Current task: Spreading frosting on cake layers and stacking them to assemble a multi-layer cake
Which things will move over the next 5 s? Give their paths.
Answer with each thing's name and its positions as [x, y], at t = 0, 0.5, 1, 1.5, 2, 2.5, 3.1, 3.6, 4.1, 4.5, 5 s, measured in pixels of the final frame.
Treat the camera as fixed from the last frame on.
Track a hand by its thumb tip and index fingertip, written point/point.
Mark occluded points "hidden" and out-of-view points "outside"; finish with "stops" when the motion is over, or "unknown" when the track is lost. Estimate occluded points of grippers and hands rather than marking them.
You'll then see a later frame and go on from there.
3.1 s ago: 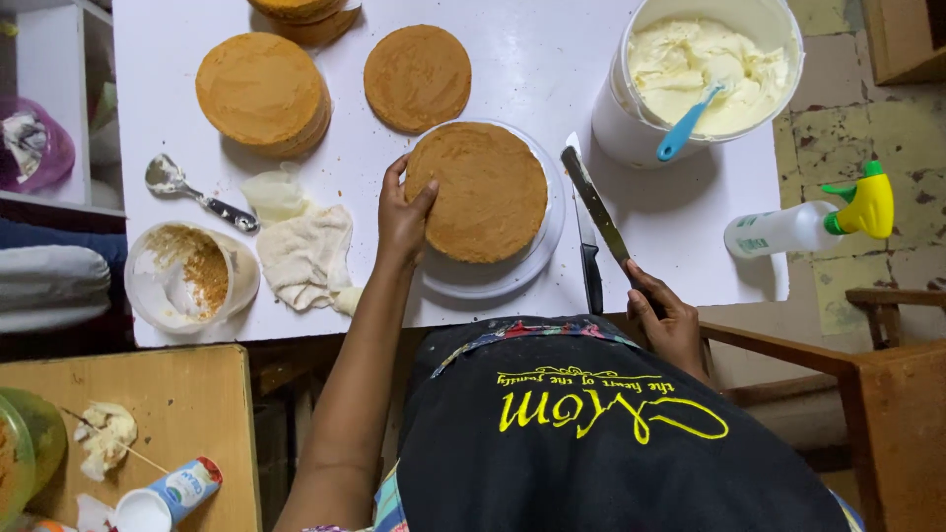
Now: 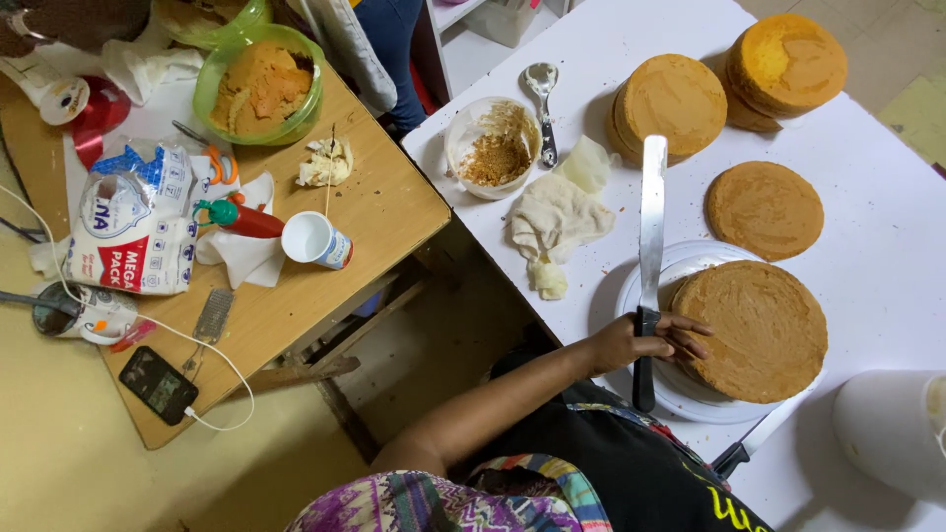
metal icing spatula with black handle: [649, 273] [648, 275] [648, 273] [623, 252] [647, 254] [656, 265] [675, 262] [856, 352] [752, 383] [724, 373] [750, 361]
blue silicone spatula: hidden hidden hidden [791, 383] outside outside outside outside stops
left hand: [676, 352]/[710, 331] [673, 353]/[709, 332] [673, 353]/[707, 331] [660, 336]/[687, 316] [673, 347]/[700, 330] [681, 356]/[707, 338] [696, 366]/[725, 353] [785, 413]/[796, 325] [699, 366]/[693, 260] [691, 366]/[690, 263] [688, 364]/[694, 268]

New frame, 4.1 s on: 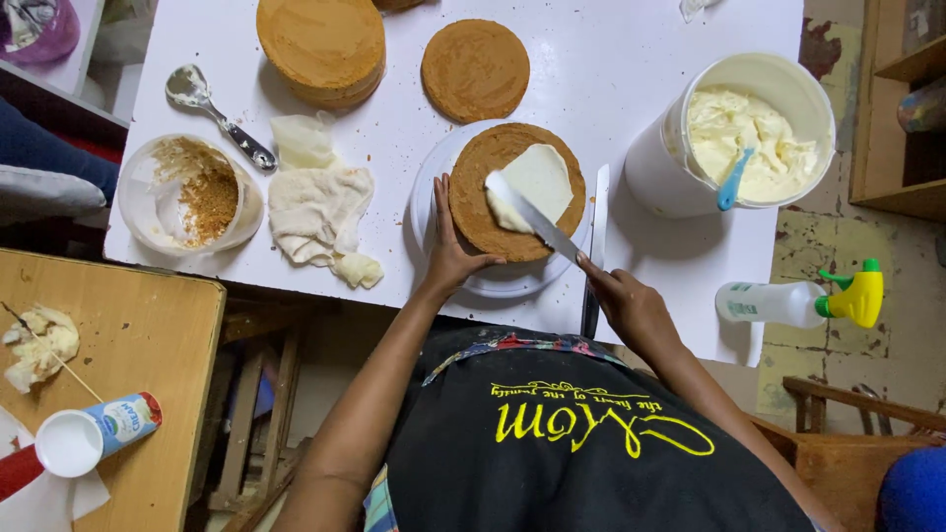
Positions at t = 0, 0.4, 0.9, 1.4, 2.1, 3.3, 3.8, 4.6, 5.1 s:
metal icing spatula with black handle: [553, 236] [532, 244] [538, 222] [603, 206] [510, 242] [575, 213] [549, 200] [568, 256] [640, 295]
left hand: [508, 257]/[432, 177] [504, 261]/[432, 181] [501, 261]/[442, 181] [501, 261]/[441, 182] [495, 263]/[439, 188] [498, 260]/[443, 183] [499, 259]/[443, 182] [422, 124]/[416, 118] [462, 58]/[443, 62]
right hand: [603, 282]/[587, 253] [578, 292]/[568, 268] [585, 263]/[569, 241] [621, 263]/[617, 240] [557, 291]/[541, 264] [612, 276]/[598, 251] [587, 250]/[577, 230] [604, 320]/[597, 290] [631, 364]/[641, 339]

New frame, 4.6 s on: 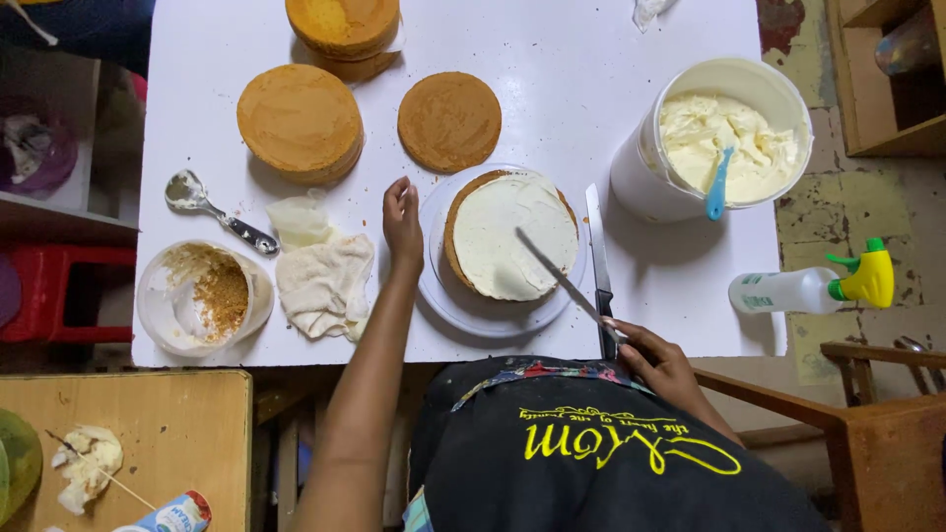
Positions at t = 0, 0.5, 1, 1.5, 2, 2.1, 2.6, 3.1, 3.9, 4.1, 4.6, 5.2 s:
metal icing spatula with black handle: [572, 290] [650, 313] [669, 282] [652, 276] [638, 283] [636, 277] [760, 138] [724, 141] stops
round brown cake layer: [449, 121] [458, 118] [512, 107] [522, 226] [526, 236] [525, 234] [518, 233] stops
left hand: [409, 187]/[403, 179] [436, 112]/[419, 118] [475, 112]/[436, 93] [486, 245]/[446, 215] [552, 244]/[529, 194] [570, 246]/[542, 195] [569, 248]/[540, 197] [519, 246]/[465, 195] [521, 252]/[461, 203] [521, 262]/[442, 217] [521, 266]/[444, 220] [524, 276]/[498, 242]
right hand: [620, 348]/[607, 318] [656, 384]/[661, 356] [670, 351]/[674, 324] [670, 340]/[668, 311] [668, 351]/[661, 321] [667, 350]/[661, 321] [753, 223]/[772, 200] [634, 240]/[639, 257] [549, 294]/[547, 301] [559, 298]/[557, 310] [549, 269]/[545, 297] [563, 262]/[571, 292]

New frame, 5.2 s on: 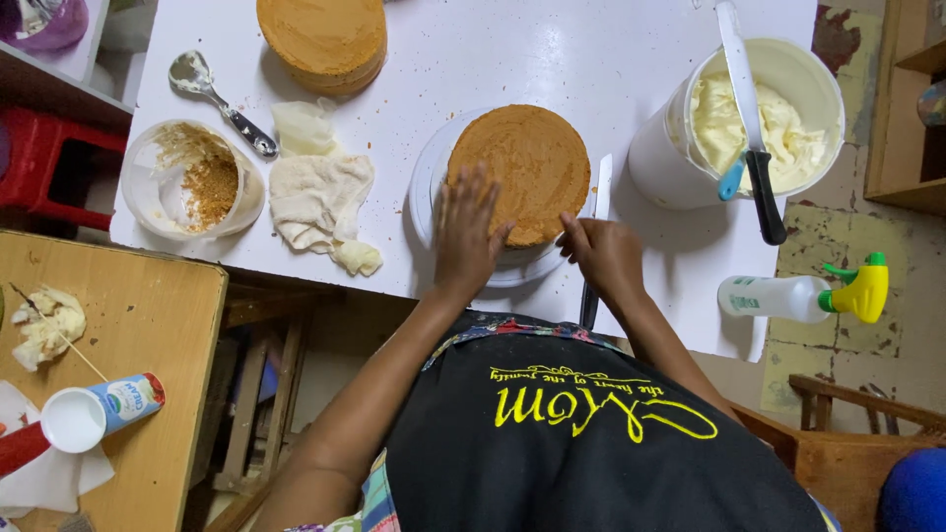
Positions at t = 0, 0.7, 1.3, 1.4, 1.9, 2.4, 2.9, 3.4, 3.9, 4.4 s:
off-white wiping cloth: [321, 199] [321, 199] [321, 189] [314, 188] [379, 216] [338, 217] [351, 195] stops
left hand: [516, 220]/[496, 178] [522, 232]/[521, 200] [336, 212]/[329, 198] [302, 185]/[293, 169] [326, 268]/[318, 198] [325, 177]/[307, 185] [410, 203]/[405, 201] [421, 193]/[406, 190] [419, 220]/[416, 220] [425, 229]/[437, 239]
right hand: [558, 212]/[560, 247] [524, 202]/[538, 151] [520, 204]/[537, 156] [518, 205]/[535, 159] [399, 222]/[379, 233] [392, 243]/[374, 245] [559, 266]/[556, 261] [579, 211]/[563, 213] [559, 138]/[545, 151] [622, 246]/[618, 241]

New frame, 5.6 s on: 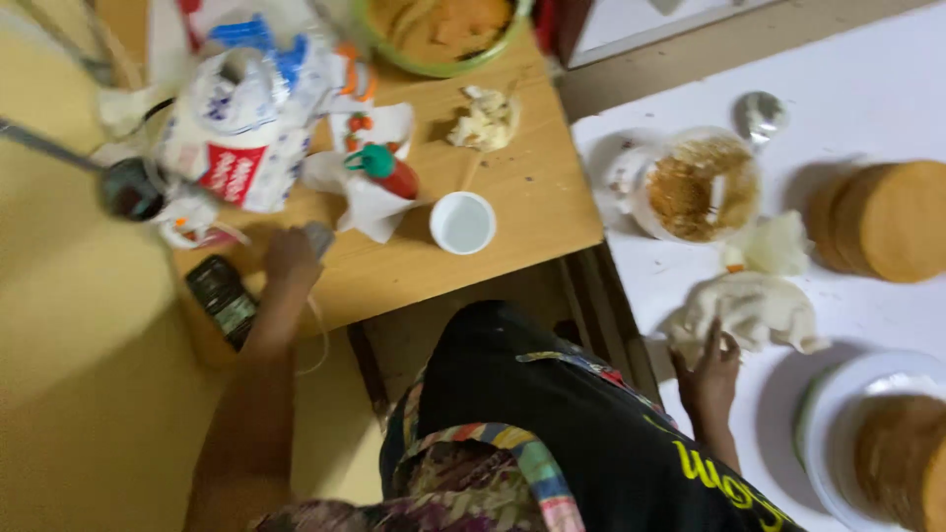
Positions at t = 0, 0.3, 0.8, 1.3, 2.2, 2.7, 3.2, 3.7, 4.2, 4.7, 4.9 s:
round brown cake layer: [934, 480] [934, 480] [934, 480] [934, 480] [934, 480] [934, 480] [934, 480] [934, 480] [934, 480] [924, 450] [936, 444]
white cake turntable: [884, 451] [884, 451] [884, 451] [884, 451] [884, 451] [884, 451] [884, 451] [884, 451] [884, 451] [882, 432] [892, 430]
off-white wiping cloth: [743, 313] [743, 313] [743, 313] [743, 313] [743, 313] [743, 313] [752, 312] [747, 315] [757, 319] [790, 331] [790, 331]
small metal hand grater: [315, 241] [319, 239] [321, 241] [306, 244] [644, 303] outside outside outside outside outside outside
left hand: [320, 266]/[310, 246] [331, 261]/[292, 217] [325, 251]/[303, 216] [318, 264]/[303, 232] [622, 297]/[616, 266] [724, 377]/[749, 379] [738, 329]/[748, 328] [726, 322]/[739, 318] [735, 326]/[746, 320] [839, 386]/[824, 350] [813, 417]/[796, 377]
right hand: [672, 353]/[713, 323] [691, 348]/[702, 317] [696, 350]/[705, 324] [691, 354]/[700, 324] [607, 351]/[595, 339] outside/[770, 527] outside outside outside outside outside

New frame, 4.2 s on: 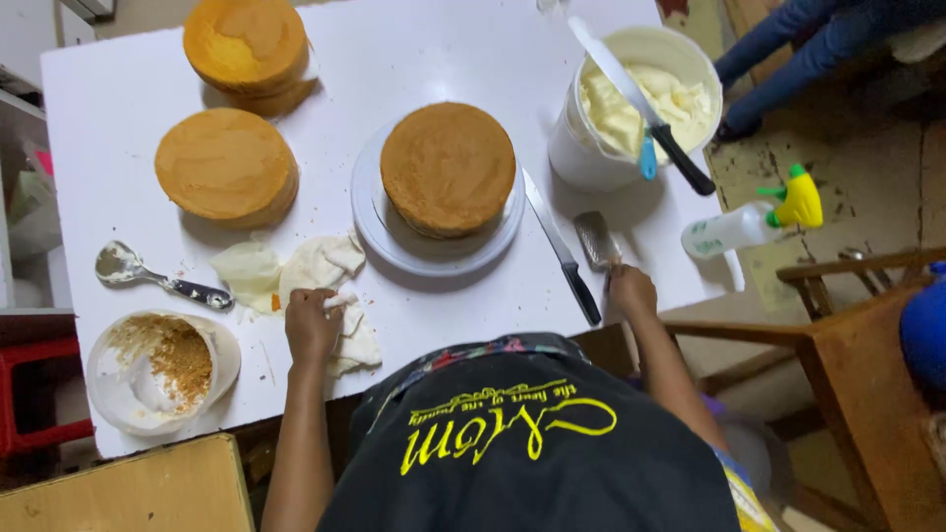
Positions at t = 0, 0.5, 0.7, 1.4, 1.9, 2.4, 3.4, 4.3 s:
round brown cake layer: [448, 166] [450, 171] [445, 160] [428, 162] [422, 163] [426, 168] [433, 156] [438, 157]
small metal hand grater: [597, 244] [629, 223] [602, 242] stops
left hand: [336, 308]/[331, 297] [380, 248]/[358, 239] [410, 270]/[387, 260] [357, 164]/[338, 148] [388, 161]/[359, 149] [389, 179]/[360, 167] [395, 163]/[355, 138] [416, 178]/[365, 159]
right hand: [618, 254]/[611, 277] [641, 250]/[627, 272] [620, 263]/[626, 279] [493, 217]/[495, 182] [498, 192]/[491, 169] [491, 186]/[489, 165] [485, 159]/[499, 124] [488, 222]/[501, 175]

